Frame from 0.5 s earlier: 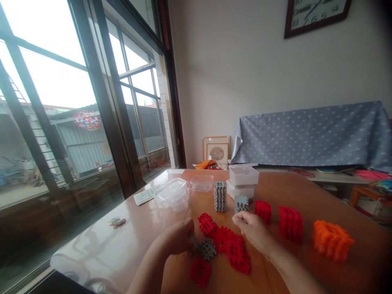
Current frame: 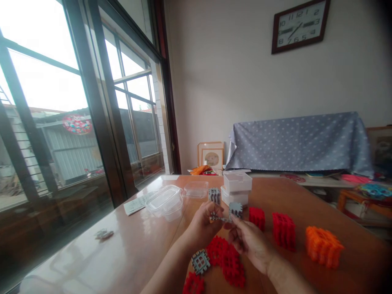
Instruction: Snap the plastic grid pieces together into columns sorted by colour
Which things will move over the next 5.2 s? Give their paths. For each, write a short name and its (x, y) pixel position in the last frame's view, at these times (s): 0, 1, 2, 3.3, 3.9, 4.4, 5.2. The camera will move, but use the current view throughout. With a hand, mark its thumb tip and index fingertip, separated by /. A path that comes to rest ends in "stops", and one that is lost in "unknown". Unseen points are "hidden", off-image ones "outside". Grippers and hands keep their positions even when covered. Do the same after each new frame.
grey plastic grid piece: (219, 218) (227, 216) (211, 186) (214, 190) stops
grey plastic grid piece: (200, 261) (200, 261) (200, 261) (200, 261) (203, 250) (217, 229) (220, 223)
left hand: (222, 221)/(221, 220) (229, 230)/(224, 212) (211, 192)/(208, 185) (208, 241)/(206, 231) (203, 266)/(203, 247) (215, 236)/(216, 221) (217, 232)/(218, 217)
right hand: (232, 216)/(226, 228) (232, 221)/(234, 231) (235, 216)/(234, 224) (230, 221)/(231, 230) (229, 221)/(230, 232) (218, 232)/(216, 246) (229, 221)/(230, 231)

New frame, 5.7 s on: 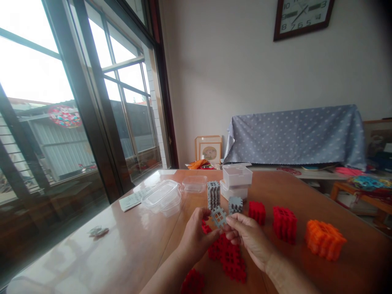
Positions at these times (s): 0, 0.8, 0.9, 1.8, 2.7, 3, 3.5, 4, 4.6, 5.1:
grey plastic grid piece: (219, 216) (212, 183) stops
left hand: (220, 231)/(211, 217) (210, 189)/(206, 182) (211, 186)/(206, 180) (195, 209)/(198, 206) (208, 213)/(210, 213) (208, 213)/(209, 215) (212, 225)/(214, 217) (215, 240)/(223, 228) (225, 252)/(230, 234) (226, 245)/(228, 238)
right hand: (227, 217)/(228, 226) (231, 214)/(229, 222) (232, 213)/(229, 221) (222, 235)/(220, 222) (230, 251)/(225, 243) (228, 237)/(224, 229) (235, 227)/(231, 223) (239, 237)/(234, 227) (236, 253)/(234, 232) (237, 243)/(234, 230)

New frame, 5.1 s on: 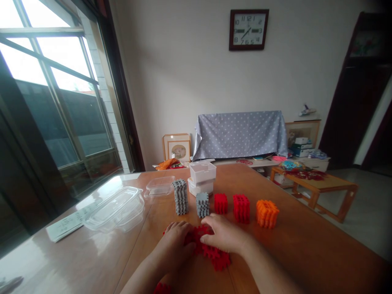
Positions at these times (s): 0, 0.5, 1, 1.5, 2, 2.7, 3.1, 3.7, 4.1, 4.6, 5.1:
red plastic grid piece: hidden (200, 241) (204, 238) (202, 224) (201, 218) (194, 214) (196, 217) (193, 215) (201, 223) (208, 211) (234, 196)
left hand: (193, 246)/(196, 238) (202, 264)/(202, 237) (198, 251)/(203, 237) (204, 235)/(199, 214) (204, 233)/(196, 209) (186, 210)/(202, 222) (188, 217)/(187, 218) (191, 217)/(190, 217) (200, 237)/(203, 213) (211, 222)/(211, 206) (241, 204)/(238, 191)
right hand: (203, 241)/(201, 228) (208, 263)/(204, 239) (212, 251)/(207, 242) (206, 217)/(198, 212) (207, 208)/(197, 207) (198, 225)/(193, 202) (203, 227)/(192, 204) (198, 226)/(192, 203) (212, 234)/(200, 213) (251, 199)/(245, 196) (281, 198)/(269, 193)

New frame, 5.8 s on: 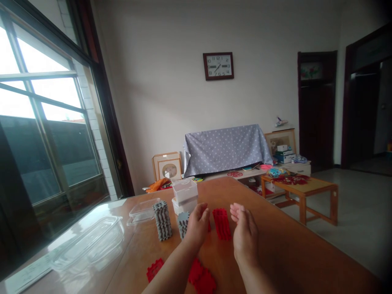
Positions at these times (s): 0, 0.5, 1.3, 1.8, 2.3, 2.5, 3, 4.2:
red plastic grid piece: hidden hidden hidden (186, 266) (186, 250) (181, 249) (181, 246) (180, 242)
left hand: (208, 209)/(209, 206) (203, 221)/(209, 227) (167, 258)/(168, 263) (175, 271)/(178, 264) (181, 258)/(183, 252) (184, 256)/(187, 255) (177, 248)/(179, 252) (174, 249)/(174, 248)
right hand: (243, 209)/(234, 205) (229, 213)/(224, 205) (182, 288)/(175, 270) (193, 275)/(184, 267) (186, 244)/(186, 254) (184, 243)/(184, 252) (181, 243)/(180, 245) (186, 237)/(186, 234)

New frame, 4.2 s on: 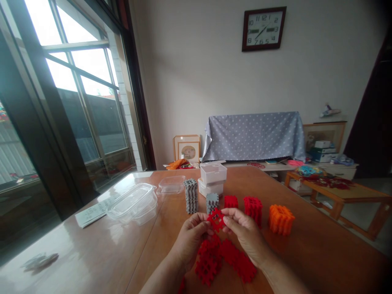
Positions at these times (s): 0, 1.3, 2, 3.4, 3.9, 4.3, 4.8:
red plastic grid piece: (216, 219) (215, 221) (252, 194) (252, 198) stops
right hand: (225, 216)/(221, 213) (216, 232)/(217, 208) (254, 201)/(251, 190) (254, 208)/(245, 190) (252, 207)/(247, 191) (254, 206)/(246, 190) (243, 219)/(237, 206)

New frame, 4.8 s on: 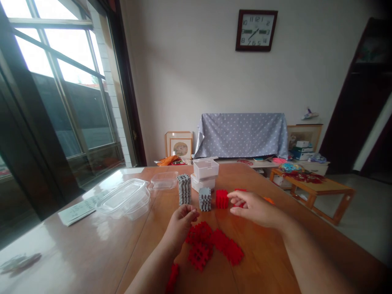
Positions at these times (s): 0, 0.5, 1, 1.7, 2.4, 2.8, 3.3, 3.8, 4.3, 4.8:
red plastic grid piece: (202, 230) (201, 231) (198, 221) (194, 213) (193, 216) (190, 220) (189, 220) hidden hidden hidden
solid red plastic piece: (220, 239) (218, 238) (213, 226) (209, 224) (207, 225) (207, 225) (207, 225) (207, 225) (209, 221) (207, 215)
left hand: (200, 211)/(196, 214) (202, 244)/(206, 229) (197, 228)/(199, 224) (190, 211)/(193, 214) (193, 214)/(193, 214) (190, 220)/(190, 215) (191, 220)/(193, 216) (208, 233)/(208, 224) (208, 224)/(209, 222) (203, 212)/(204, 215)
right hand: (233, 210)/(228, 198) (223, 263)/(215, 239) (213, 232)/(209, 227) (213, 217)/(211, 223) (213, 219)/(211, 221) (215, 216)/(216, 222) (208, 233)/(205, 225) (216, 219)/(217, 225) (215, 220)/(213, 222) (212, 214)/(213, 220)

